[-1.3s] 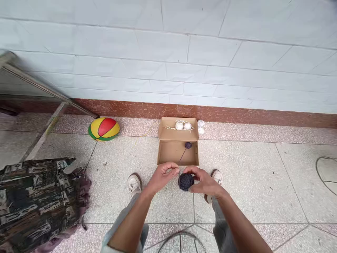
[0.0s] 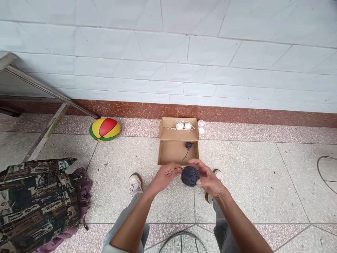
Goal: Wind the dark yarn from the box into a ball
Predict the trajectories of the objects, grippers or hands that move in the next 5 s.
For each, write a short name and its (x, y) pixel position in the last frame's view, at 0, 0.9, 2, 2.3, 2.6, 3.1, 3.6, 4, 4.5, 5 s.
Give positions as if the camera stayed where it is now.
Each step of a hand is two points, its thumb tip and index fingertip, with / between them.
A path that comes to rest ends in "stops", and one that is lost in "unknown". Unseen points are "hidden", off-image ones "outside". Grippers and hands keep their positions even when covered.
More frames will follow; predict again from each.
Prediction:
large dark yarn ball: (190, 176) (185, 187) (184, 186) (194, 169) (196, 160) (185, 182) (194, 163) (188, 173) (191, 177) (193, 164)
left hand: (182, 169)/(183, 173) (175, 163)/(174, 169) (179, 167)/(177, 174) (182, 171)/(180, 177) (189, 184)/(189, 187) (178, 167)/(177, 174) (189, 181)/(187, 188) (182, 177)/(179, 183) (181, 169)/(181, 175) (189, 187)/(187, 190)
right hand: (196, 185)/(189, 164) (190, 196)/(180, 181) (188, 193)/(181, 178) (198, 173)/(194, 159) (194, 165)/(198, 155) (187, 189)/(182, 176) (193, 167)/(198, 157) (192, 181)/(185, 168) (198, 182)/(189, 164) (191, 170)/(192, 158)

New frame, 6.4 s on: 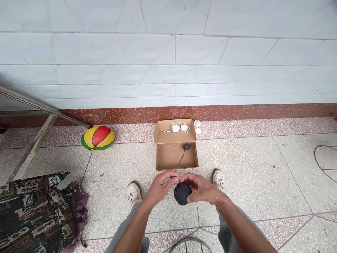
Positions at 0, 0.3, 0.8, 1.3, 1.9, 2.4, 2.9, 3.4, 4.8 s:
large dark yarn ball: (183, 193) (197, 170) (198, 161) (186, 186) (193, 169) (188, 181) (195, 163) (187, 189) (187, 179)
left hand: (179, 177)/(178, 183) (177, 174)/(177, 184) (184, 191)/(183, 197) (177, 173)/(176, 179) (186, 192)/(184, 198) (179, 176)/(180, 181) (186, 190)/(185, 197) (179, 176)/(177, 183) (178, 178)/(178, 184)
right hand: (186, 204)/(180, 186) (201, 178)/(196, 162) (197, 167)/(199, 156) (190, 197)/(185, 177) (195, 176)/(190, 164) (193, 191)/(187, 168) (192, 170)/(195, 158) (192, 199)/(184, 180) (191, 187)/(189, 172)

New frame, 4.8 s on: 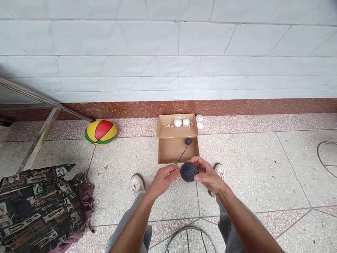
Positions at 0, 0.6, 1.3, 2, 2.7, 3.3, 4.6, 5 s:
large dark yarn ball: (189, 171) (192, 164) (199, 156) (186, 177) (195, 157) (186, 181) (196, 160) (195, 160)
left hand: (181, 170)/(180, 177) (184, 179)/(182, 186) (185, 175)/(185, 181) (178, 168)/(177, 175) (187, 178)/(186, 186) (180, 169)/(180, 172) (183, 176)/(184, 180) (187, 184)/(186, 190)
right hand: (194, 179)/(191, 165) (193, 171)/(189, 160) (201, 159)/(200, 148) (193, 185)/(183, 171) (192, 161)/(199, 152) (192, 185)/(187, 170) (201, 163)/(197, 151) (194, 166)/(195, 155)

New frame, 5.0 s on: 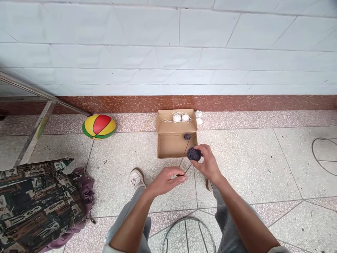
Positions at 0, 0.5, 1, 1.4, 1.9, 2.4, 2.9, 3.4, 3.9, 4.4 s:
large dark yarn ball: (194, 154) (185, 175) (196, 149) (185, 171) (193, 156) (188, 163) (189, 165) (193, 155) (186, 176) (194, 151)
left hand: (187, 177)/(185, 183) (178, 162)/(179, 166) (187, 174)/(186, 181) (177, 164)/(176, 170) (186, 171)/(185, 177) (180, 171)/(178, 177) (180, 165)/(179, 170) (188, 176)/(186, 184) (179, 165)/(180, 171) (187, 178)/(187, 184)
right hand: (194, 161)/(194, 149) (193, 182)/(184, 163) (193, 155)/(200, 145) (188, 180)/(183, 167) (194, 161)/(194, 148) (189, 171)/(186, 159) (192, 175)/(190, 157) (191, 161)/(192, 149) (192, 186)/(185, 166) (192, 158)/(196, 147)

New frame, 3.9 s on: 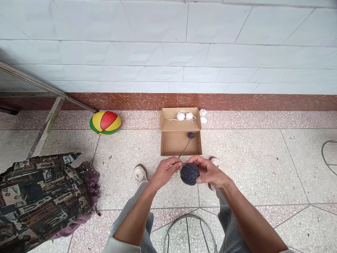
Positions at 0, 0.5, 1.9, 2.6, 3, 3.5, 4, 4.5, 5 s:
large dark yarn ball: (190, 174) (198, 149) (191, 161) (199, 150) (189, 166) (198, 161) (192, 166) (195, 159) (192, 158)
left hand: (183, 163)/(183, 168) (191, 176)/(190, 181) (186, 167)/(184, 175) (190, 169)/(190, 176) (183, 168)/(182, 174) (186, 167)/(187, 172) (185, 167)/(184, 173) (185, 164)/(185, 170) (187, 170)/(185, 178)
right hand: (196, 184)/(189, 164) (196, 156)/(200, 145) (193, 167)/(186, 157) (197, 155)/(201, 143) (187, 172)/(186, 161) (205, 165)/(196, 153) (192, 172)/(189, 162) (200, 162)/(194, 148) (190, 164)/(190, 153)

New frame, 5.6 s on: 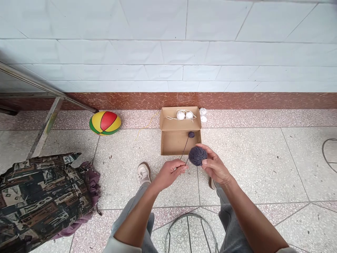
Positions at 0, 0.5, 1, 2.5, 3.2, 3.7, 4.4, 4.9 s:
large dark yarn ball: (197, 156) (193, 158) (192, 165) (195, 154) (203, 149) (188, 176) (202, 148) (190, 173)
left hand: (188, 166)/(186, 173) (189, 172)/(186, 179) (182, 161)/(183, 165) (190, 171)/(187, 178) (190, 170)/(189, 177) (182, 162)/(182, 168) (191, 171)/(188, 180) (182, 162)/(181, 168)
right hand: (200, 161)/(197, 146) (190, 164)/(190, 153) (196, 171)/(191, 155) (195, 160)/(193, 149) (204, 154)/(205, 143) (193, 183)/(184, 171) (199, 153)/(205, 145) (193, 182)/(187, 167)

